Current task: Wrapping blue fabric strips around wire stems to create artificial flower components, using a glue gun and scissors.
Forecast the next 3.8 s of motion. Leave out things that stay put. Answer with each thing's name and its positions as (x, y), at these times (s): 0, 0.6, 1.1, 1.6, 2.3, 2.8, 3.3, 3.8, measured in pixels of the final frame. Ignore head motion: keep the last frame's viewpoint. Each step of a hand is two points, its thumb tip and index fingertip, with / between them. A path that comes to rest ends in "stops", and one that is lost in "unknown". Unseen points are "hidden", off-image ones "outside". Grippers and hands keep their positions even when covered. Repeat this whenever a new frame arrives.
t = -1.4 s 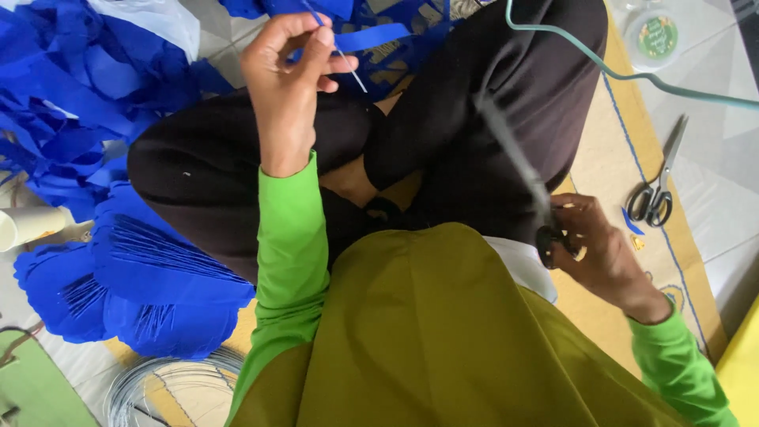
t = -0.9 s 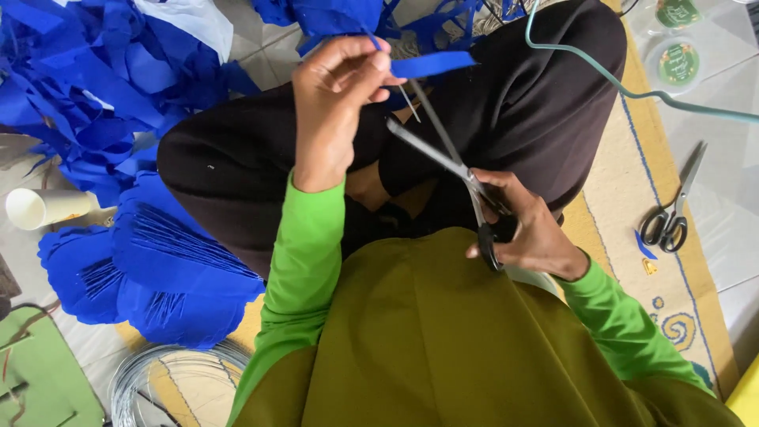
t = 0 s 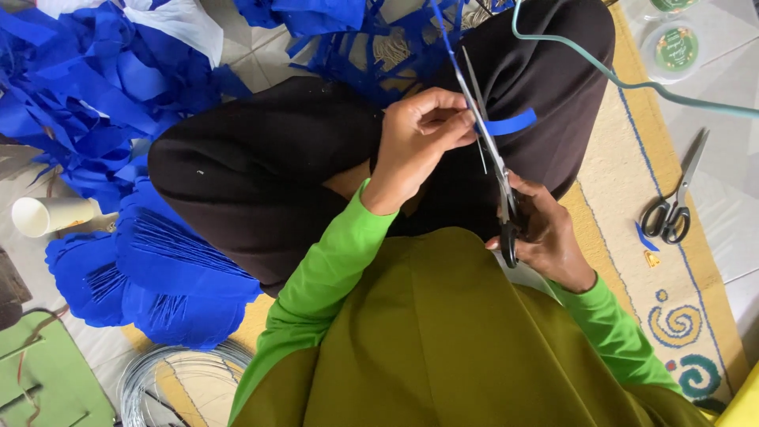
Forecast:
large black-handled scissors: (499, 168) (545, 155) (526, 156) (486, 88) stops
wire stem wrapped in blue fabric: (459, 75) (412, 49) (381, 31) outside outside outside outside outside
short blue fabric strip: (511, 123) (483, 130) (483, 130) hidden hidden hidden hidden hidden
left hand: (476, 113)/(473, 105) (433, 81)/(432, 70) (395, 50)/(392, 44) (358, 29)/(358, 24) (353, 11)/(350, 3) outside/(339, 4) outside outside
right hand: (482, 243)/(504, 172) (539, 210)/(568, 168) (534, 158)/(528, 145) (374, 38)/(375, 45) (358, 28)/(367, 27) (351, 25)/(361, 30) (348, 17)/(358, 21) outside/(330, 1)

